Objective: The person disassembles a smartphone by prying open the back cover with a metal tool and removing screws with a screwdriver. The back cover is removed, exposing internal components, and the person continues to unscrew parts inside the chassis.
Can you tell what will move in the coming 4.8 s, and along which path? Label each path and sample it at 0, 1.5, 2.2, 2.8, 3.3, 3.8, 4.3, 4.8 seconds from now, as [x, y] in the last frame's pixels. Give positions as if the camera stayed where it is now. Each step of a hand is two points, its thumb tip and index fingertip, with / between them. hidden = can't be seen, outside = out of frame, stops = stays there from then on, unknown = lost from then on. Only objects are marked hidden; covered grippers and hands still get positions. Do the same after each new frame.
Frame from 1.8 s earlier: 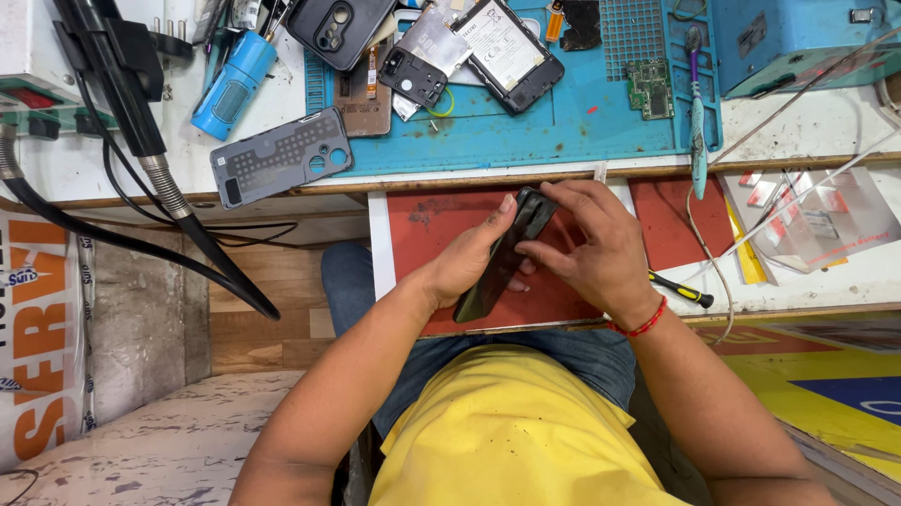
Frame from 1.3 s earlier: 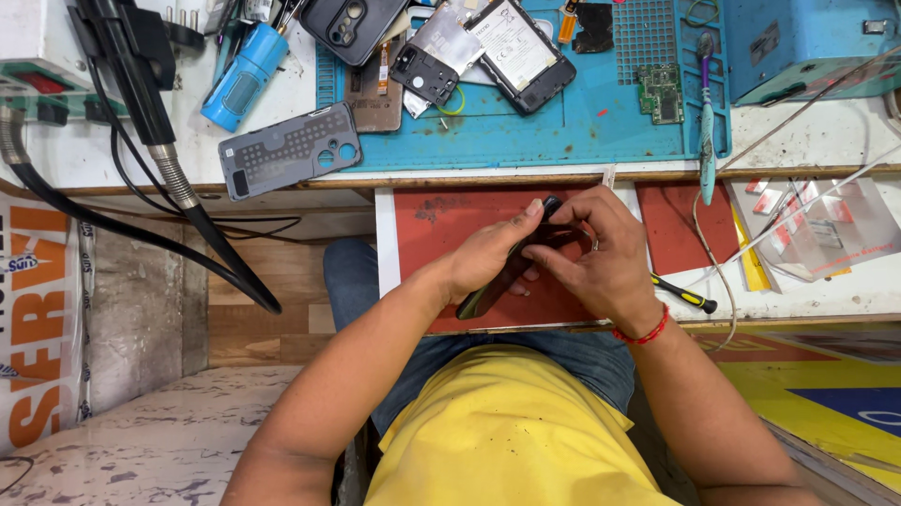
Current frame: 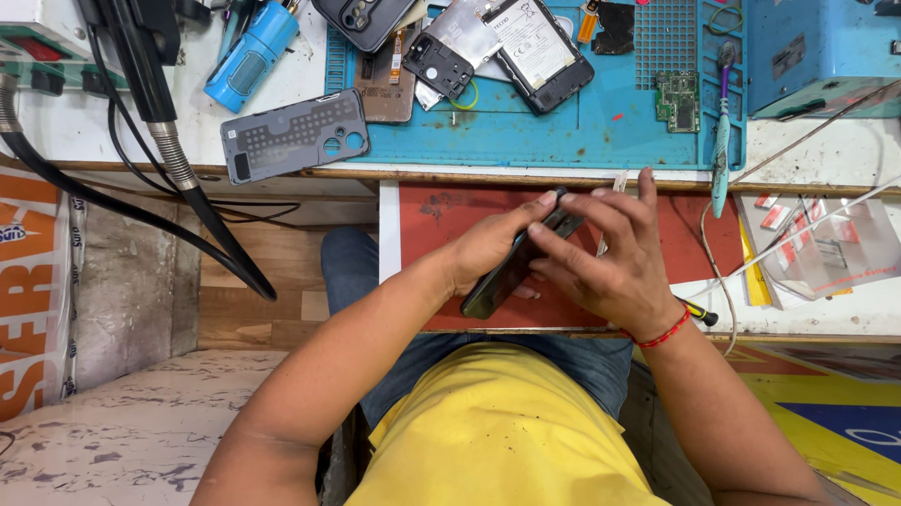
black smartphone: [518, 256] [520, 278] [517, 284] [509, 286] [512, 281] stops
left hand: [544, 194]/[568, 239] [568, 218]/[553, 259] [559, 237]/[548, 261] [554, 217]/[548, 251] [562, 222]/[548, 258] [558, 233]/[545, 258] [565, 227]/[543, 260] [565, 216]/[575, 238]
right hand: [535, 261]/[530, 232] [537, 278]/[551, 265] [535, 278]/[538, 272] [533, 297]/[523, 271] [521, 281]/[531, 263] [521, 283]/[530, 281] [529, 285]/[533, 285] [526, 289]/[515, 275]

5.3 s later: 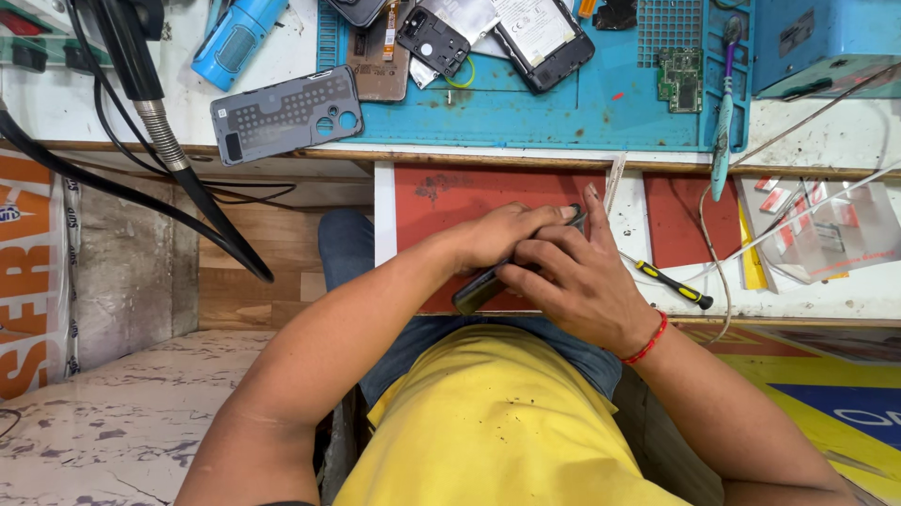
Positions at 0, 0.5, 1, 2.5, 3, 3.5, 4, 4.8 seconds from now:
black smartphone: [504, 270] [500, 284] [540, 229] [567, 228] [560, 242] [565, 259] [531, 199] [521, 239]
left hand: [564, 210]/[561, 255] [564, 213]/[551, 259] [539, 198]/[543, 206] [528, 201]/[608, 161] [524, 196]/[610, 164] [527, 226]/[613, 184] [495, 214]/[556, 163] [543, 236]/[519, 200]
right hand: [521, 279]/[506, 271] [518, 285]/[511, 280] [565, 235]/[588, 224] [577, 250]/[583, 243] [598, 283]/[588, 271] [599, 299]/[590, 289] [558, 247]/[603, 190] [562, 267]/[556, 199]

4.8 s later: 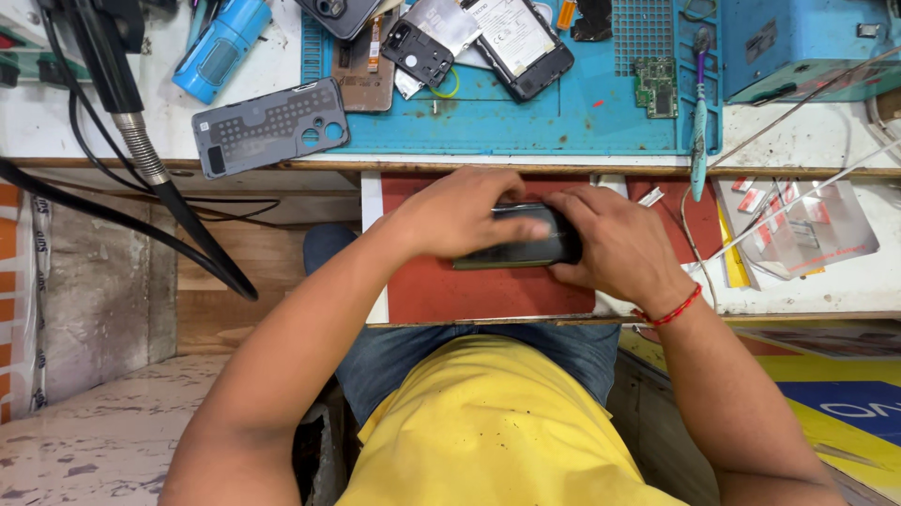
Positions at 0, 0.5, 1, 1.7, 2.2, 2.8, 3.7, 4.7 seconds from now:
black smartphone: [518, 239] [512, 229] [524, 231] [522, 224] [524, 223] [521, 229] [517, 222] [509, 210]
yellow and black screwdriver: [680, 289] [680, 289] [680, 289] [666, 279] [656, 272] [599, 272] [496, 263] hidden
left hand: [541, 236]/[515, 201] [460, 272]/[465, 210] [445, 236]/[463, 211] [447, 249]/[469, 208] [476, 264]/[476, 203] [457, 269]/[471, 218] [462, 259]/[468, 216] [457, 257]/[462, 216]
right hand: [558, 267]/[552, 200] [554, 263]/[543, 185] [570, 251]/[551, 198] [553, 258]/[546, 209] [661, 260]/[680, 251] [621, 284]/[618, 265] [521, 270]/[517, 265] [488, 262]/[485, 245]

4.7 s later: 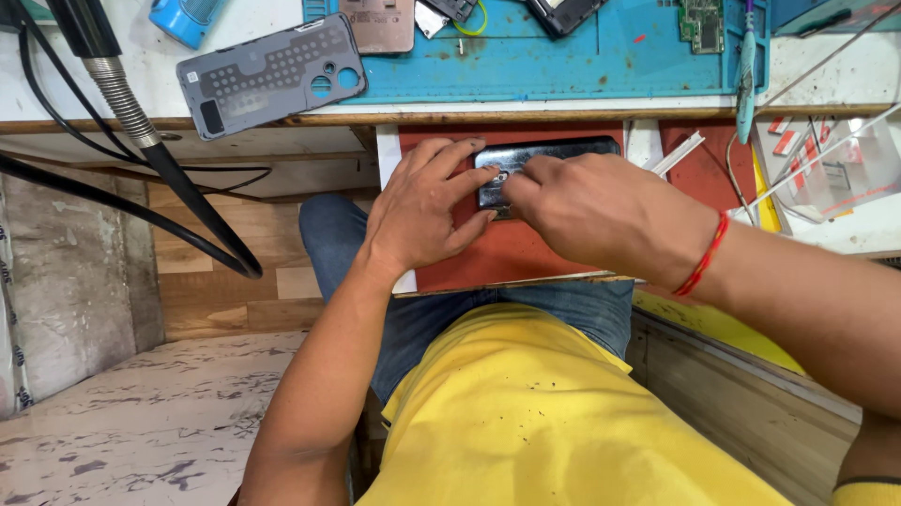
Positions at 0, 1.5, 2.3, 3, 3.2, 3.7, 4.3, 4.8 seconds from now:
black smartphone: [543, 166] [545, 167] [549, 169] [553, 181] stops
yellow and black screwdriver: hidden [534, 209] [541, 209] [597, 231] [596, 230] [592, 228] [573, 240] [661, 235]
right hand: [531, 221]/[527, 203] [543, 221]/[531, 205] [541, 226]/[535, 209] [591, 240]/[611, 232] [589, 240]/[610, 234] [574, 237]/[595, 242] [563, 252]/[583, 256] [660, 243]/[668, 228]

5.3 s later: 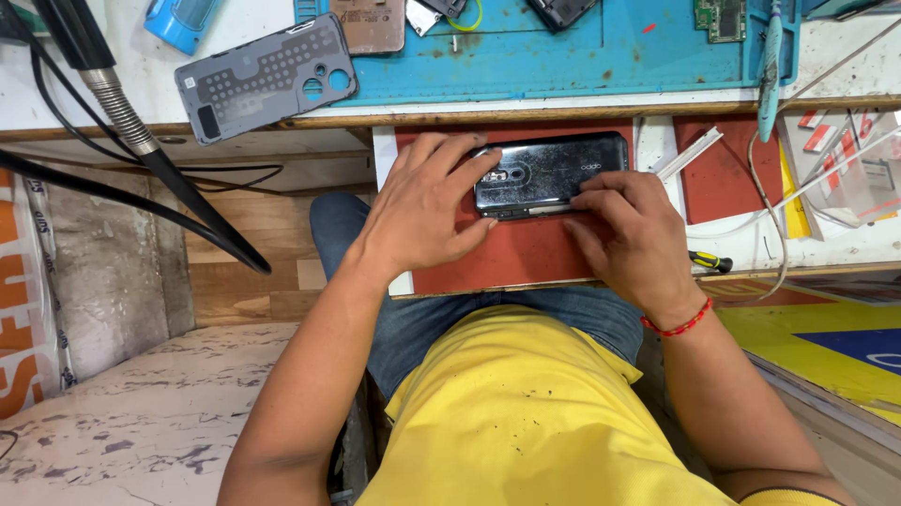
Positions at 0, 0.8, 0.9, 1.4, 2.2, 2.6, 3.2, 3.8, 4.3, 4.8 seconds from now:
white-handled metal pry blade: [684, 157] [668, 197] [694, 189] [625, 260] [586, 190] [553, 269] [573, 255] [501, 279] [484, 220] [509, 213]
left hand: [488, 223]/[494, 155] [495, 225]/[497, 163] [492, 225]/[496, 162] [486, 203]/[493, 162] [492, 219]/[496, 162] [503, 253]/[495, 221] [490, 240]/[487, 213] [493, 256]/[516, 254] [458, 238]/[467, 212] [468, 248]/[471, 237]
right hand: [578, 225]/[586, 205] [692, 200]/[689, 183] [682, 205]/[690, 182] [587, 267]/[583, 248] [547, 210]/[549, 187] [515, 255]/[534, 242] [543, 264]/[545, 246] [511, 281]/[498, 267] [545, 234]/[548, 209] [550, 230]/[555, 212]

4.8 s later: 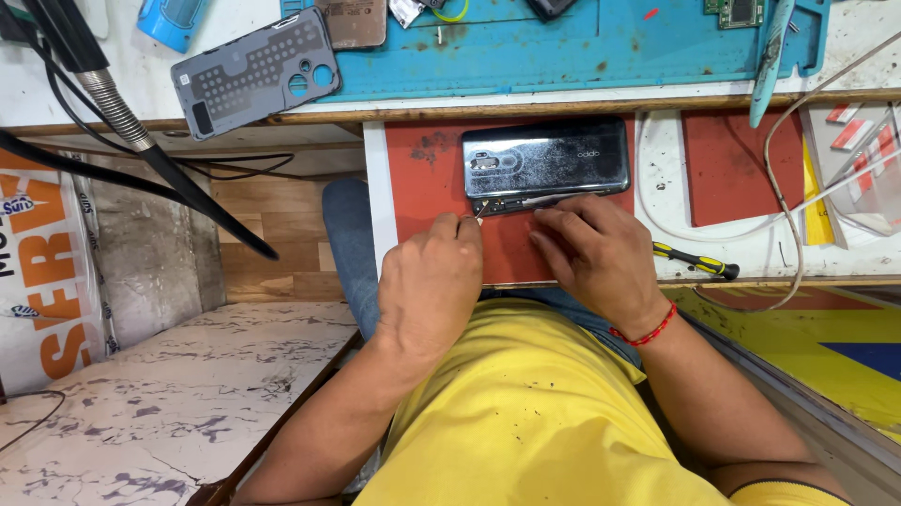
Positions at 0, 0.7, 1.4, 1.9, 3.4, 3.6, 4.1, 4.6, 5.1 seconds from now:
black smartphone: [545, 164] [545, 164] [533, 164] [530, 183] [524, 185] stops
white-handled metal pry blade: [477, 222] [491, 257] [457, 233] [449, 227] hidden hidden hidden [455, 237] hidden
left hand: [453, 251]/[457, 240] [491, 266]/[499, 240] [460, 232]/[450, 234] [455, 225]/[452, 224] [463, 237]/[462, 238] [466, 234]/[465, 232] [464, 233]/[462, 229] [460, 238]/[455, 235] [466, 227]/[453, 232]
right hand: [536, 234]/[540, 216] [509, 256]/[507, 231] [561, 204]/[567, 153] [545, 221]/[570, 154] [532, 240]/[571, 159] [532, 239]/[571, 158] [537, 243]/[577, 157] [533, 243]/[578, 157] [530, 242]/[574, 156]

